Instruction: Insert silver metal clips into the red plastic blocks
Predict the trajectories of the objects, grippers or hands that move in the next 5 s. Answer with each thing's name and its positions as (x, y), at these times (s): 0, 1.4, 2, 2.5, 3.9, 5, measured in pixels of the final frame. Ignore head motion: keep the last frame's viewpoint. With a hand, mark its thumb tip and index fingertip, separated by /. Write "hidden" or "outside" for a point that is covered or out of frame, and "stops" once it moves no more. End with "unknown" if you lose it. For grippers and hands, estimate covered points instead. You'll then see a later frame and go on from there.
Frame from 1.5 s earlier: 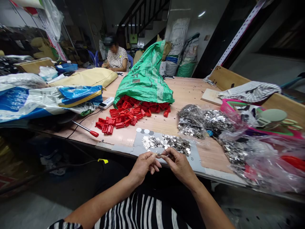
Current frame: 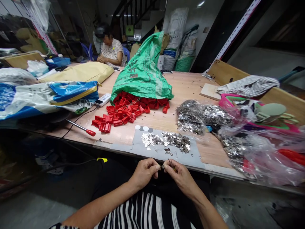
small silver metal clip assembly: (162, 167) (175, 150) hidden hidden hidden hidden
left hand: (160, 165)/(158, 171) (137, 169)/(136, 168) (138, 170)/(138, 168) (144, 173)/(144, 171) (155, 150)/(159, 152) (160, 145)/(162, 144)
right hand: (165, 163)/(167, 170) (178, 151)/(177, 151) (170, 147)/(168, 142) (169, 149)/(167, 147) (170, 145)/(168, 146) (171, 146)/(169, 143)

